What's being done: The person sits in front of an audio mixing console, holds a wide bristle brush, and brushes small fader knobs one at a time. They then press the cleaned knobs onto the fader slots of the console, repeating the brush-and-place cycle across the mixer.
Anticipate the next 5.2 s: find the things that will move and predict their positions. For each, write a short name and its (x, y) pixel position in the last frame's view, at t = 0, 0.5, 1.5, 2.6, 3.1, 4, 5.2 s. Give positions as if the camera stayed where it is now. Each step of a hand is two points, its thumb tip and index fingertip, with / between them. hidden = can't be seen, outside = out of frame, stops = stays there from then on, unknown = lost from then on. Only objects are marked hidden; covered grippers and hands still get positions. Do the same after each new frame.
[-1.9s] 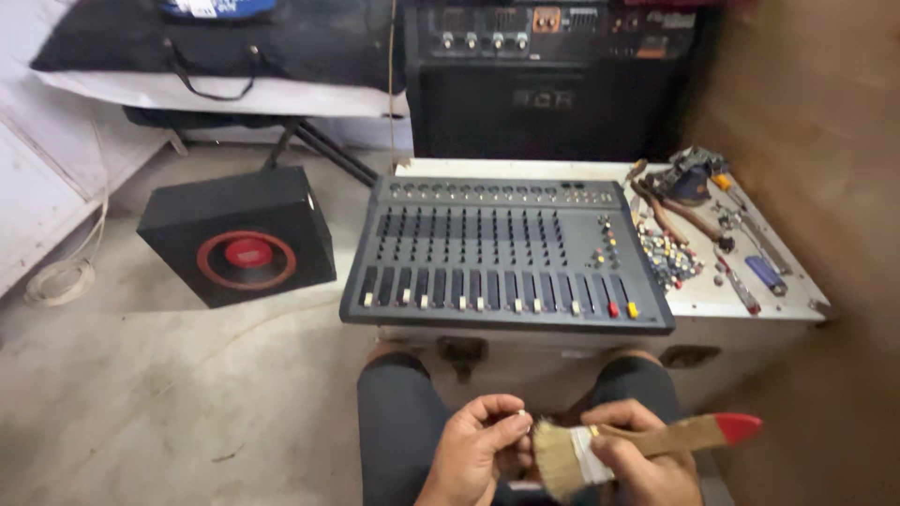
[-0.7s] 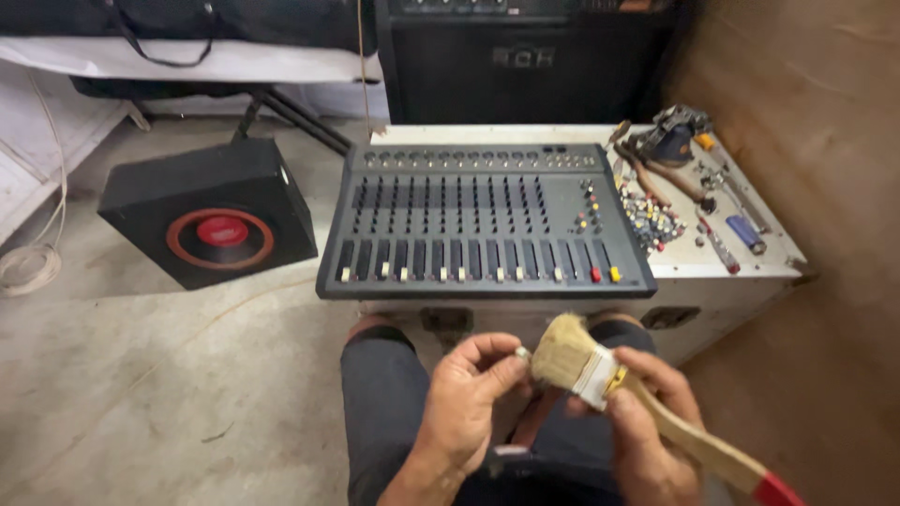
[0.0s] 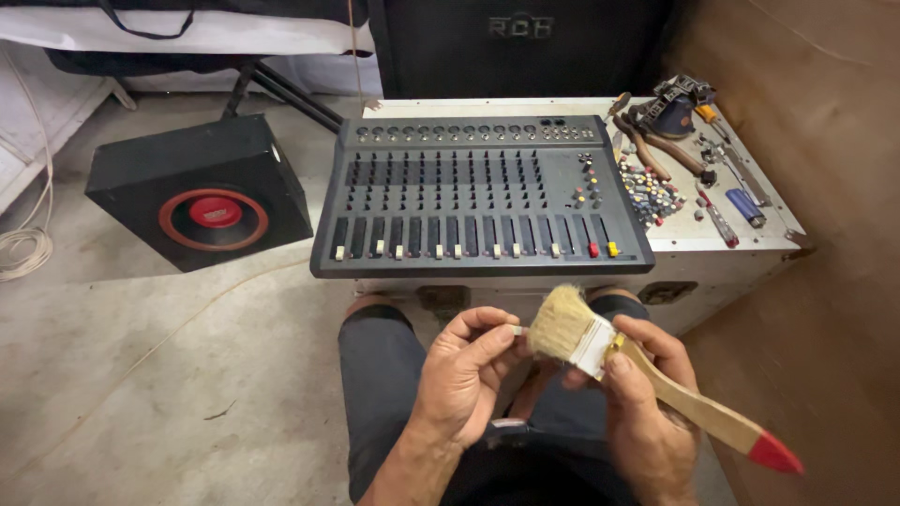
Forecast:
wide wooden bristle brush with red tip: (650, 377) (652, 379) (620, 388) (638, 378) (639, 372) (648, 360) (639, 375)
left hand: (501, 331)/(500, 320) (491, 325)/(498, 314) (497, 332)/(509, 321) (495, 326)/(495, 315) (503, 334)/(504, 324) (521, 333)/(518, 324) (490, 325)/(499, 314)
right hand: (617, 363)/(618, 325) (620, 363)/(609, 327) (577, 381)/(567, 354) (589, 368)/(578, 336) (595, 358)/(597, 322) (607, 351)/(605, 319) (601, 354)/(586, 330)

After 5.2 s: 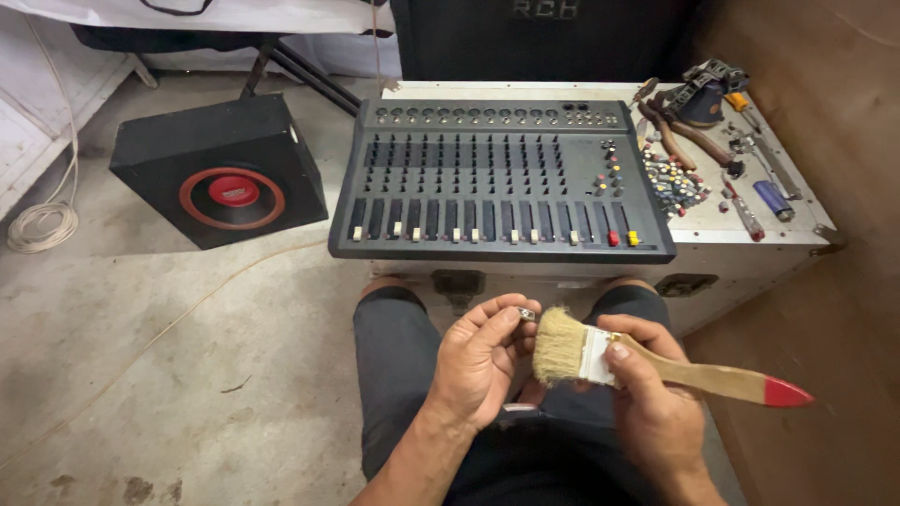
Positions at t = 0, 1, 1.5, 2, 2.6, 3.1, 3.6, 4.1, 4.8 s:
wide wooden bristle brush with red tip: (658, 370) (671, 371) (654, 372) (652, 371) (666, 368) (627, 308) (575, 278) (574, 283) (574, 306)
small white fader knob: (527, 313) (532, 316) (528, 315) (528, 321) (534, 325) (462, 290) (422, 246) (418, 232) (412, 210)
left hand: (507, 313)/(517, 303) (526, 324)/(528, 305) (516, 321)/(516, 303) (513, 316)/(517, 303) (517, 321)/(520, 310) (477, 297)/(469, 276) (442, 271)/(433, 250) (435, 279)/(435, 260) (421, 282)/(420, 263)
right hand: (620, 347)/(606, 322) (628, 345)/(616, 322) (608, 354)/(595, 340) (605, 352)/(591, 340) (621, 339)/(608, 318) (588, 290)/(580, 276) (542, 268)/(533, 260) (539, 268)/(532, 261) (539, 291)/(532, 285)

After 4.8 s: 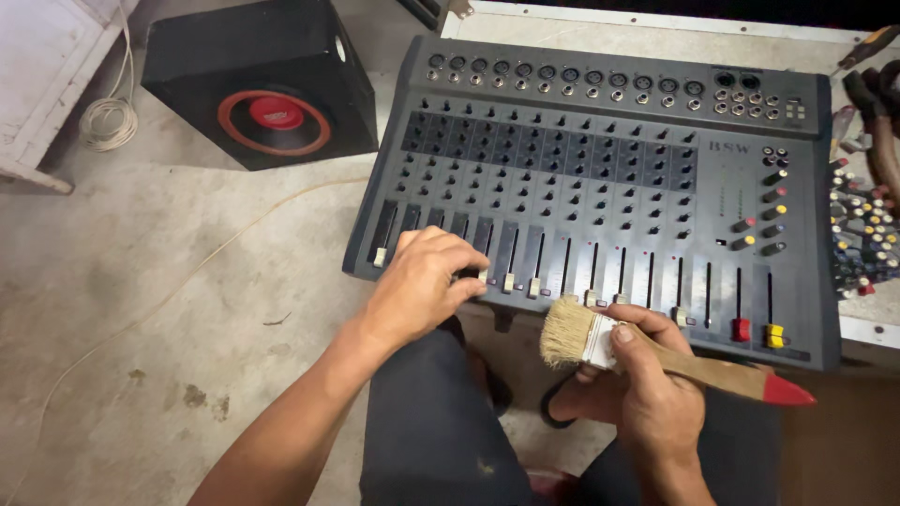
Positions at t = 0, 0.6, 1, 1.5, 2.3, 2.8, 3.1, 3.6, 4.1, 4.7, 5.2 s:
wide wooden bristle brush with red tip: (664, 360) (626, 321) (587, 268) (602, 267) (622, 272) (660, 295) (672, 342) (715, 419) (712, 441) (748, 465) (794, 503)
small white fader knob: (482, 275) (447, 265) (412, 247) (435, 261) (469, 255) stops
small white fader knob: hidden hidden hidden hidden hidden (489, 280) (510, 319) (543, 356) (552, 377) (558, 389) (562, 420)
left hand: (480, 290)/(482, 268) (470, 283)/(471, 252) (427, 259)/(429, 238) (461, 277)/(466, 255) (455, 259)/(456, 241) (486, 285)/(492, 269) (509, 318)/(510, 299) (535, 347)/(546, 325) (535, 361)/(548, 339) (538, 367)/(551, 350) (548, 399)/(561, 369)
right hand: (622, 332)/(614, 315) (584, 296)/(576, 278) (551, 251)/(550, 226) (569, 249)/(569, 225) (591, 254)/(589, 228) (667, 271)/(629, 254) (656, 324)/(640, 295) (694, 393)/(671, 354) (697, 425)/(686, 370) (700, 436)/(689, 398) (750, 463)/(733, 411)

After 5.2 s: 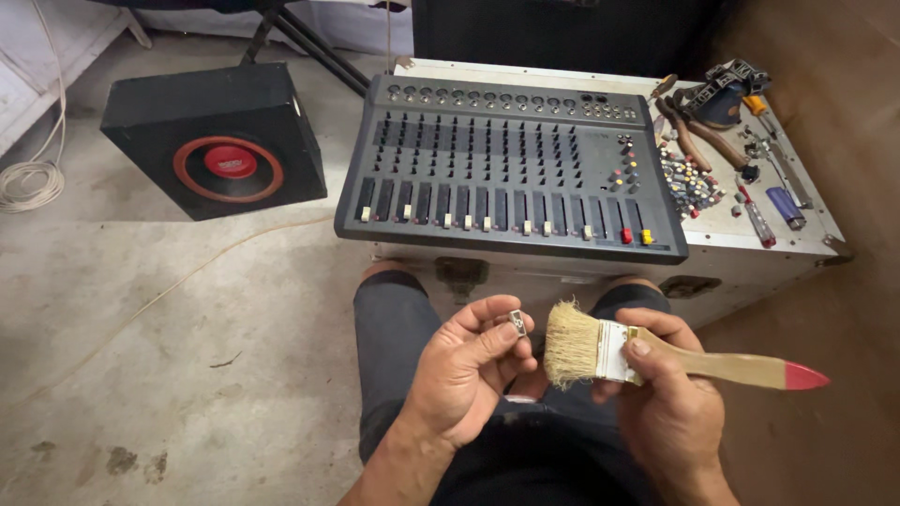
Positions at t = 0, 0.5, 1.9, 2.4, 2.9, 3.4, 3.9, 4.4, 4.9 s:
wide wooden bristle brush with red tip: (672, 361) (656, 372) hidden hidden (600, 302) (653, 355) (660, 351) (681, 342) (644, 359)
small white fader knob: (517, 323) (523, 331) hidden hidden hidden (528, 301) (518, 303) (518, 300) (535, 320)
right hand: (642, 342)/(627, 316) (625, 355)/(604, 339) unknown

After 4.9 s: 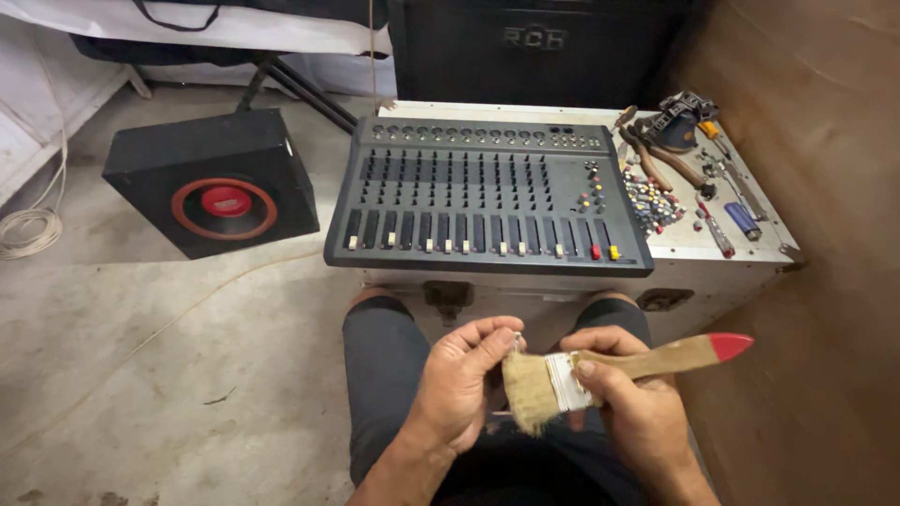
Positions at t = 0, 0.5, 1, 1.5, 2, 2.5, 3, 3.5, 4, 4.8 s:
wide wooden bristle brush with red tip: (619, 370) (618, 369) (654, 353) (652, 354) (644, 358) (641, 364) (642, 369) (648, 370) (634, 373) (632, 371)
small white fader knob: (517, 339) (513, 336) (511, 331) (507, 327) (507, 329) (511, 327) (518, 331) (507, 329) (503, 329) (496, 328)
left hand: (502, 335)/(515, 330) (498, 333)/(508, 325) (497, 326)/(503, 316) (491, 325)/(499, 312) (490, 332)/(494, 319) (495, 334)/(499, 325) (503, 335)/(506, 324) (490, 327)/(493, 320) (499, 332)/(500, 325) (484, 324)/(485, 316)
right hand: (593, 356)/(579, 337) (592, 354)/(580, 334) (625, 333)/(617, 307) (623, 337)/(612, 310) (612, 342)/(604, 315) (607, 347)/(601, 319) (600, 351)/(601, 324) (608, 348)/(605, 321) (597, 359)/(588, 329) (597, 359)/(585, 343)

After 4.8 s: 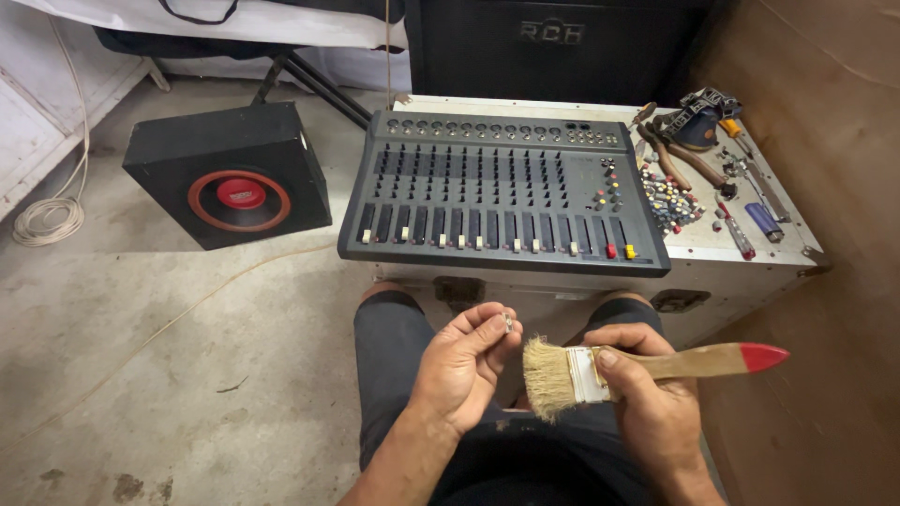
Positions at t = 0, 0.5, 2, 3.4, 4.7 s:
wide wooden bristle brush with red tip: (644, 368) (649, 363) (649, 364) (669, 366) (688, 356)
small white fader knob: (508, 322) (514, 323) (509, 322) (517, 328) (542, 330)
left hand: (496, 318)/(496, 310) (507, 330)/(505, 312) (508, 334)/(506, 309) (511, 332)/(513, 319) (531, 325)/(538, 317)
right hand: (609, 355)/(597, 340) (619, 345)/(607, 331) (615, 347)/(604, 333) (624, 346)/(617, 330) (659, 334)/(649, 315)

